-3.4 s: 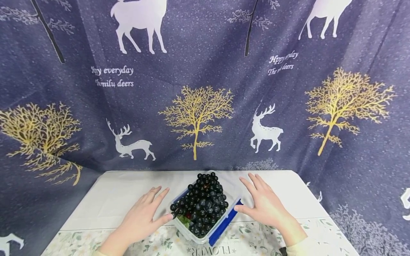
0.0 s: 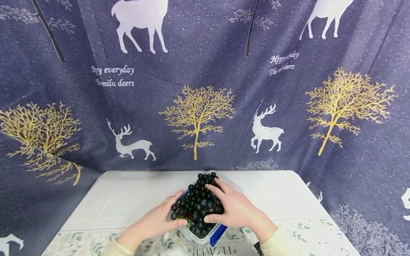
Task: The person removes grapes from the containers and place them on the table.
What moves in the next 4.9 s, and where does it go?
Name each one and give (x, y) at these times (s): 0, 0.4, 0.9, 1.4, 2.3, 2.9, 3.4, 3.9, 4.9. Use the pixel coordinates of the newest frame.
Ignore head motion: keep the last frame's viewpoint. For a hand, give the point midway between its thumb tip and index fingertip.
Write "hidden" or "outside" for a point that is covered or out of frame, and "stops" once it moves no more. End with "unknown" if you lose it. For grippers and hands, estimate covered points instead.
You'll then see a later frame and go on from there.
right hand: (205, 200) (203, 204) (203, 209) (203, 210) (202, 212) (202, 213) (202, 213) (202, 212) (205, 214)

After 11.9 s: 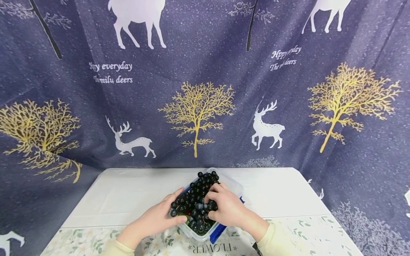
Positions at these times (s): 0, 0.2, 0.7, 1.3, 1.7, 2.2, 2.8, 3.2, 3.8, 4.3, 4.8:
dark blue-black grape bunch with green leaves: (205, 212) (205, 212) (204, 211) (206, 209) (206, 207) (212, 202) (212, 200) (213, 198) (214, 196) (216, 193) (218, 191)
right hand: (208, 210) (207, 209) (208, 208) (209, 205) (209, 202) (213, 192) (214, 190) (214, 188) (216, 185) (218, 181) (218, 179)

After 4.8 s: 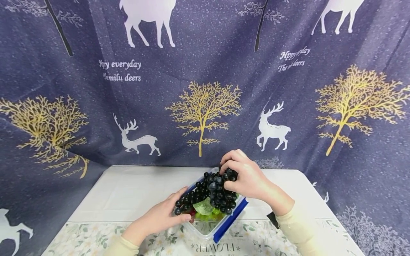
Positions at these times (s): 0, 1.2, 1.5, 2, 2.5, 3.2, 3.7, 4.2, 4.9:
dark blue-black grape bunch with green leaves: (223, 191) (233, 185) (236, 183) (243, 180) (249, 178) (254, 175) (257, 174) (261, 171) (264, 169)
right hand: (224, 179) (235, 172) (238, 171) (245, 169) (251, 167) (256, 163) (260, 162) (263, 160) (268, 158)

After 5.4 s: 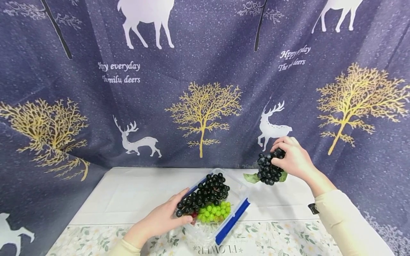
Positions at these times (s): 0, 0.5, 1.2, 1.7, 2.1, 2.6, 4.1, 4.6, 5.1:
dark blue-black grape bunch with green leaves: (271, 168) (276, 167) (282, 167) (286, 167) (288, 167) (292, 167) (295, 167) (292, 169) (291, 171)
right hand: (274, 156) (278, 157) (283, 157) (287, 157) (289, 157) (294, 157) (299, 158) (297, 159) (295, 162)

